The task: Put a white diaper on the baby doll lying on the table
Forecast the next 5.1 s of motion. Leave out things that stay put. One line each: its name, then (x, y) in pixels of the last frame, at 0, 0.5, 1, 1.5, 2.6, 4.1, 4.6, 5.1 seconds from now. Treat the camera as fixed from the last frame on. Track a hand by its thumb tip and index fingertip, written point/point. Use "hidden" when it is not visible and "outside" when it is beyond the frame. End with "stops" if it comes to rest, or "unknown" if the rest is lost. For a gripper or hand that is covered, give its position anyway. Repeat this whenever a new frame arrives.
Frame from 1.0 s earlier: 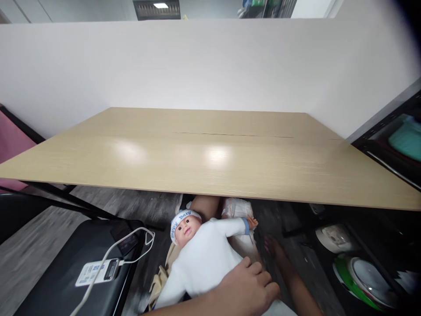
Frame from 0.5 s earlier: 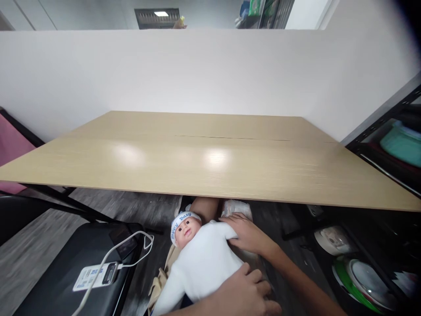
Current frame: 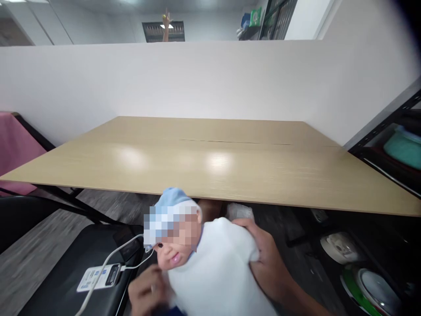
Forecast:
baby doll in white outfit: (220, 281) (241, 229) (238, 210) (228, 174) (224, 140) (222, 134) stops
white diaper: (240, 213) (240, 213) (240, 213) (240, 213) (240, 213) (240, 213) (240, 213) (248, 243)
left hand: (184, 297)/(178, 269) (207, 202)/(202, 185) (204, 192)/(205, 175) (199, 162)/(194, 158) (198, 136)/(193, 133) (188, 130)/(188, 132) (222, 236)/(221, 239) (245, 234)/(240, 240)
right hand: (245, 252)/(231, 230) (272, 197)/(270, 188) (270, 192)/(270, 188) (251, 166)/(253, 165) (243, 137)/(247, 135) (259, 134)/(255, 136) unknown

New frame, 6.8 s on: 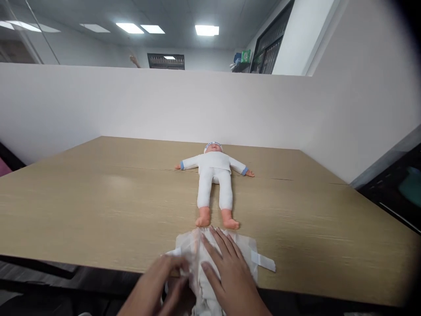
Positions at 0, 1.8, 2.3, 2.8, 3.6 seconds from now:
baby doll in white outfit: (215, 169) (209, 160) (211, 162) (213, 167) (212, 168)
white diaper: (212, 272) hidden (211, 197) stops
left hand: (186, 287)/(189, 267) (222, 160)/(227, 150) (219, 167)/(226, 155) (204, 196)/(210, 186) (182, 204)/(203, 200)

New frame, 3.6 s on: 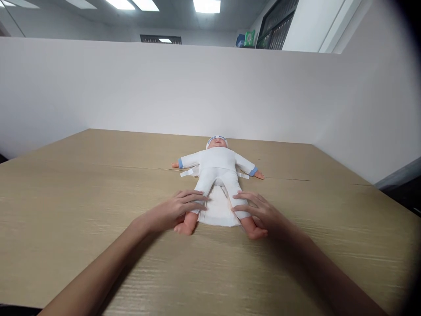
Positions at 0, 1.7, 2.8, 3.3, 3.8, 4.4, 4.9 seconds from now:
baby doll in white outfit: (218, 169) (216, 182) stops
white diaper: (218, 204) (217, 171) (218, 197) (217, 196) (217, 196) (213, 194) (212, 197)
left hand: (183, 216)/(210, 211) (214, 152)/(213, 157) (241, 184)/(237, 176) (239, 188)/(234, 175) (234, 188)/(233, 172) (186, 187)/(180, 187) (191, 172)/(182, 183)
right hand: (250, 211)/(235, 211) (226, 153)/(223, 156) (247, 192)/(255, 195) (242, 177)/(250, 186) (234, 187)/(230, 178) (228, 175)/(226, 178) (203, 179)/(213, 180)

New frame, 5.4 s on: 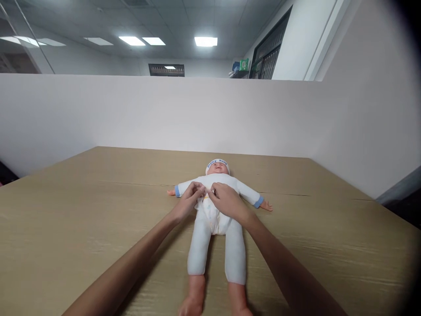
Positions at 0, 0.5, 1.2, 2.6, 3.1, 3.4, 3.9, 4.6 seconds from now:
left hand: (206, 187)/(204, 191) (207, 214)/(206, 216) (215, 231)/(205, 235) (213, 228)/(201, 215) (213, 221)/(212, 223) (211, 220)/(215, 216) (209, 217)/(214, 216) (207, 219)/(209, 215)
right hand: (211, 190)/(215, 198) (218, 221)/(214, 221) (227, 240)/(224, 236) (228, 229)/(229, 226) (228, 235)/(225, 227) (225, 236)/(228, 225) (231, 224)/(236, 226) (227, 223)/(228, 228)

